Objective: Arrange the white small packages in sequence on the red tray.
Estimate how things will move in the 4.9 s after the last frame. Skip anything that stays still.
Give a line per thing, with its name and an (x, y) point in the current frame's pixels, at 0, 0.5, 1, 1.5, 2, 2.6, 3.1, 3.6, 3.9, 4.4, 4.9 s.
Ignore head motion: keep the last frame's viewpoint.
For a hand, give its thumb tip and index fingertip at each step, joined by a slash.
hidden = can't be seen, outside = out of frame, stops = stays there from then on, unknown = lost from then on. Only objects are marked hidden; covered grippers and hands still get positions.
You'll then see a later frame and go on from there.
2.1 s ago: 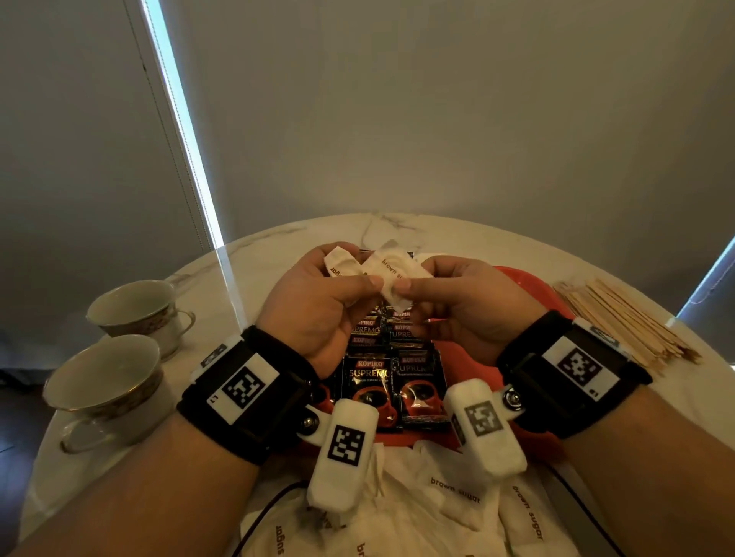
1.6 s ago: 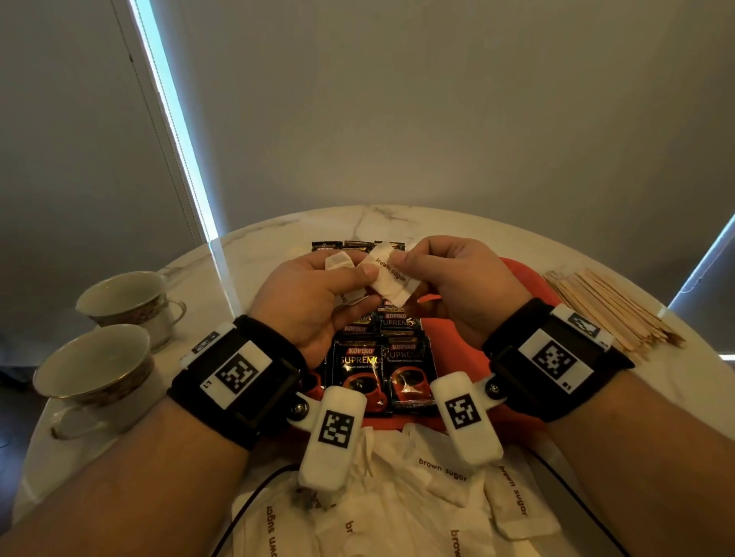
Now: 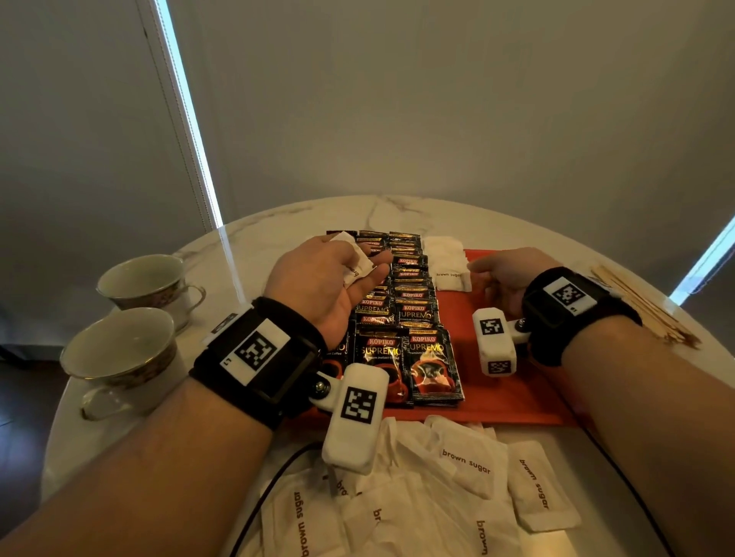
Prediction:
white brown sugar packet: (353, 256) (384, 251) (405, 237) (408, 227) (416, 241) (412, 247) (429, 242) (455, 278) (454, 280) stops
left hand: (356, 261)/(358, 236) (380, 244)/(367, 242) (389, 255)/(391, 241) (392, 253)/(379, 246) (385, 257)/(398, 246) (399, 262)/(403, 224) (395, 265)/(391, 227) (381, 256)/(369, 223) (379, 255)/(367, 220) (376, 255)/(363, 220) (373, 226)/(369, 212)
right hand: (467, 271)/(470, 275) (446, 241)/(438, 254) (417, 239)/(422, 246) (400, 257)/(400, 258) (405, 249)/(406, 253) (420, 234)/(411, 237) (446, 248)/(450, 241) (463, 284)/(466, 285) (470, 277)/(468, 274) (460, 282)/(455, 288) (405, 316)/(401, 314)

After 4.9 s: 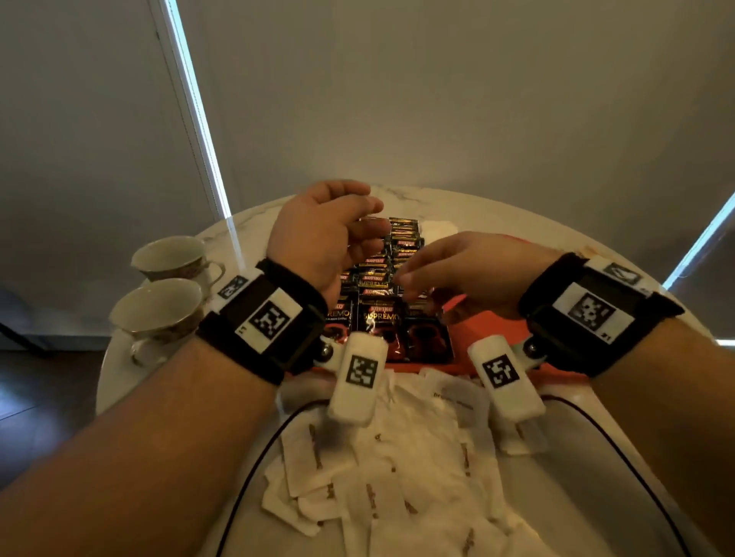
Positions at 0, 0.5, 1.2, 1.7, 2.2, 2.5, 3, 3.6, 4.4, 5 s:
bunch of white brown sugar packets: (396, 431) (354, 437) (327, 402) (351, 361) (384, 288) (404, 261) (400, 249) (400, 239) (409, 247) (394, 246)
white brown sugar packet: hidden hidden hidden hidden hidden hidden hidden (460, 186) (451, 194) (439, 211)
left hand: (372, 205)/(369, 192) (340, 517)/(337, 416) (293, 473)/(301, 385) (301, 382)/(320, 321) (353, 262)/(406, 258) (421, 250)/(431, 256) (413, 231)/(413, 221) (394, 225)/(398, 224) (397, 216)/(429, 229) (407, 219)/(411, 216)
right hand: (401, 284)/(398, 283) outside/(355, 420) (362, 450)/(328, 373) (391, 388)/(362, 324) (389, 299)/(373, 263) (402, 268)/(394, 239) (425, 223)/(419, 214) (446, 209)/(452, 203) (443, 216)/(451, 210) (450, 214)/(446, 213)

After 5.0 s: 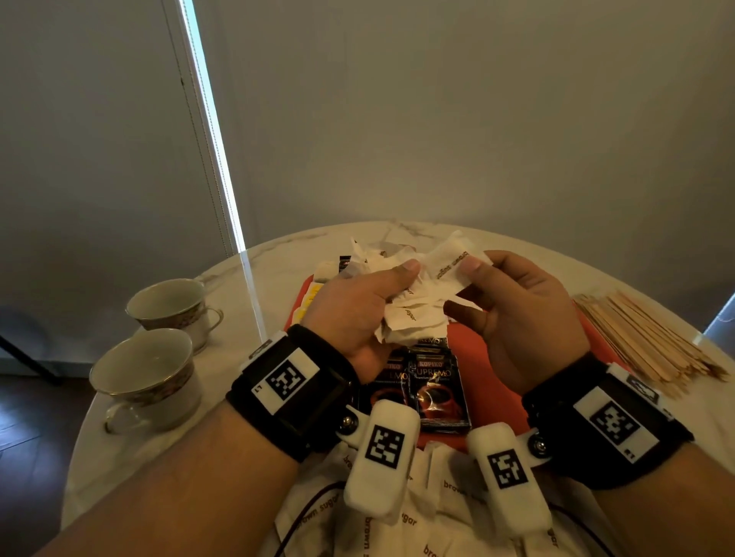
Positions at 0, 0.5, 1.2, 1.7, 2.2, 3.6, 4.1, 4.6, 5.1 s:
bunch of white brown sugar packets: (404, 293) (405, 301) (383, 289) (381, 283) (388, 290) (396, 294) (398, 296) (400, 299) (384, 289)
white brown sugar packet: (452, 262) (446, 292) (475, 253) (466, 315) stops
white brown sugar packet: hidden hidden hidden hidden hidden (442, 283) (445, 293) (450, 307) (449, 274)
left hand: (417, 268)/(422, 263) (434, 277)/(421, 265) (402, 269)/(387, 254) (396, 265)/(386, 250) (402, 269)/(390, 256) (424, 295)/(421, 279) (429, 306)/(418, 277) (432, 303)/(422, 279) (412, 281)/(390, 265)
right hand: (465, 264)/(460, 264) (448, 282)/(441, 272) (491, 266)/(511, 246) (485, 324)/(485, 308) (474, 294)/(488, 294) (450, 280)/(445, 274) (434, 288)/(431, 281) (448, 280)/(435, 276) (463, 286)/(466, 275)

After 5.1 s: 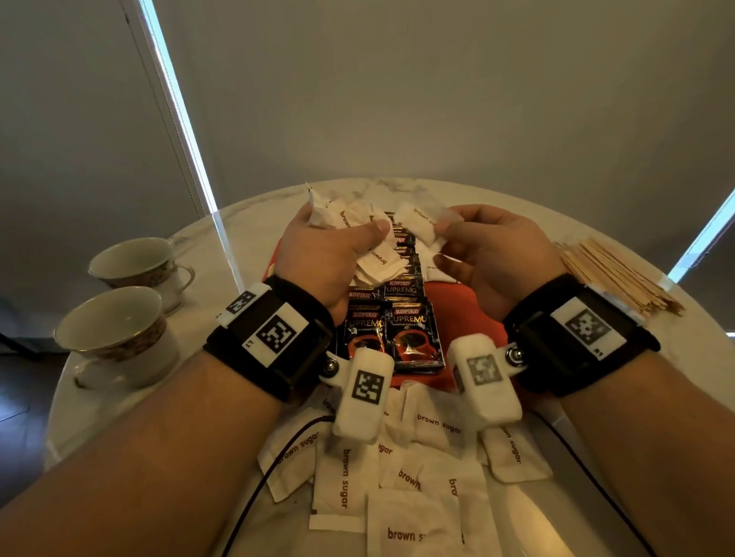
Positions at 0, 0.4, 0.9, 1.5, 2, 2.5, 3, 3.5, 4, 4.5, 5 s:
bunch of white brown sugar packets: (358, 239) (354, 233) (354, 232) (354, 233) (359, 238) (367, 241) (375, 242) (368, 245) (361, 240) stops
white brown sugar packet: (423, 219) (449, 271) (444, 272) (442, 275) (442, 275) (442, 275) (442, 275) (442, 275) hidden hidden hidden
white brown sugar packet: hidden hidden hidden hidden (384, 262) (410, 233) (432, 217) (447, 251) (449, 283) (447, 274) (448, 281)
left hand: (386, 228)/(364, 215) (381, 225)/(360, 212) (376, 223)/(358, 212) (379, 226)/(360, 211) (380, 226)/(366, 209) (398, 231)/(383, 220) (426, 225)/(398, 215) (397, 247)/(376, 224) (391, 238)/(373, 219) (387, 237)/(371, 219) (387, 234)/(374, 220)
right hand: (437, 233)/(440, 222) (468, 273)/(465, 267) (471, 264)/(462, 258) (452, 261)/(448, 264) (393, 257)/(399, 265) (424, 243)/(429, 224) (421, 221)/(425, 219) (463, 256)/(468, 227) (457, 281)/(455, 280) (466, 270)/(462, 272) (463, 259)/(460, 263)

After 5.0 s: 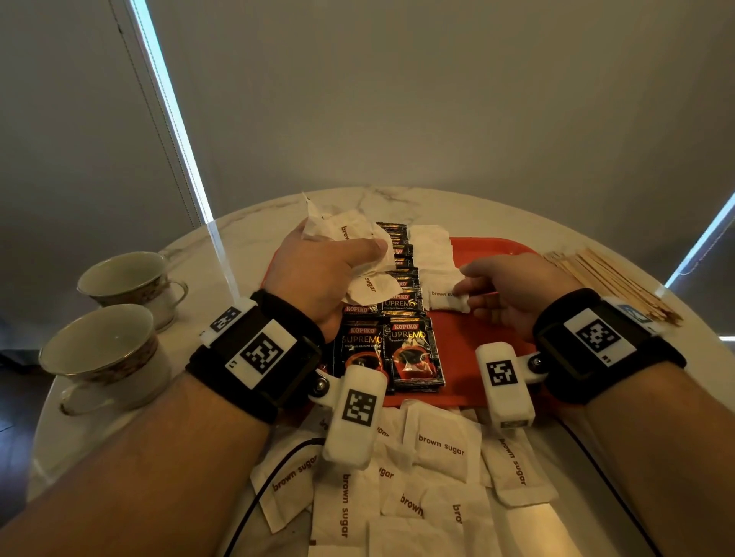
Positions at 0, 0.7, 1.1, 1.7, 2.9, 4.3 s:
bunch of white brown sugar packets: (356, 251) (361, 254) (361, 249) (358, 248) (353, 255) (344, 267)
white brown sugar packet: (373, 287) (378, 289) (388, 282) (420, 249) (451, 306) hidden
left hand: (385, 249)/(371, 233) (387, 250)/(375, 236) (386, 240)/(378, 229) (403, 246)/(386, 235) (386, 250)/(383, 246) (387, 252)/(379, 246)
right hand: (462, 271)/(459, 276) (441, 273)/(437, 288) (394, 281)/(393, 294) (424, 254)/(441, 248) (460, 303)/(459, 298) (417, 262)/(410, 254)

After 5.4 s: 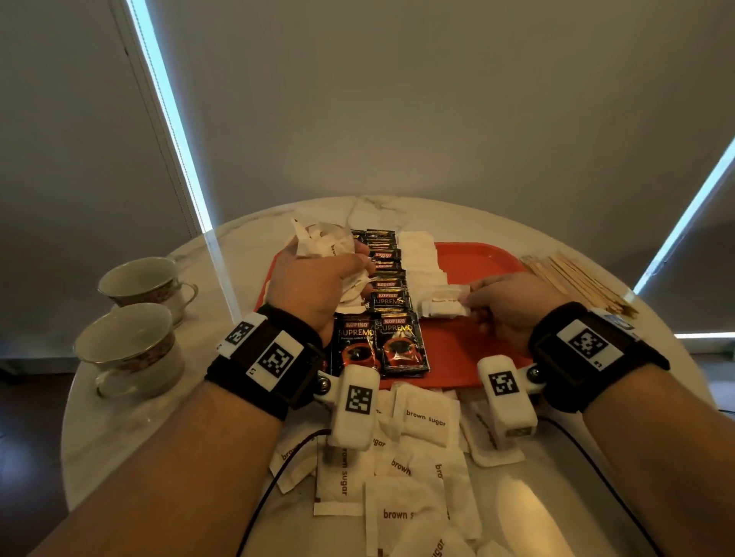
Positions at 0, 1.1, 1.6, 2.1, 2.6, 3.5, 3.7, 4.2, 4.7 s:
bunch of white brown sugar packets: (334, 261) (341, 270) (317, 251) (331, 259) (354, 277) (331, 262) (329, 263) (333, 263) (358, 279)
white brown sugar packet: (443, 301) (433, 312) (433, 312) (433, 312) (433, 312) hidden hidden hidden hidden
white brown sugar packet: hidden hidden (352, 272) (399, 272) (403, 271) (446, 324) stops
left hand: (364, 259)/(357, 252) (359, 268)/(372, 257) (332, 244)/(324, 218) (366, 231)/(362, 242) (393, 275)/(385, 260) (356, 239)/(360, 244) (353, 239)/(355, 241) (355, 240)/(357, 242) (380, 281)/(388, 269)
right hand: (464, 307)/(459, 305) (430, 292)/(428, 300) (364, 276)/(370, 274) (401, 252)/(395, 244) (404, 246)/(404, 234) (460, 322)/(457, 319) (455, 320)/(453, 318) (457, 320)/(455, 317) (426, 273)/(425, 283)

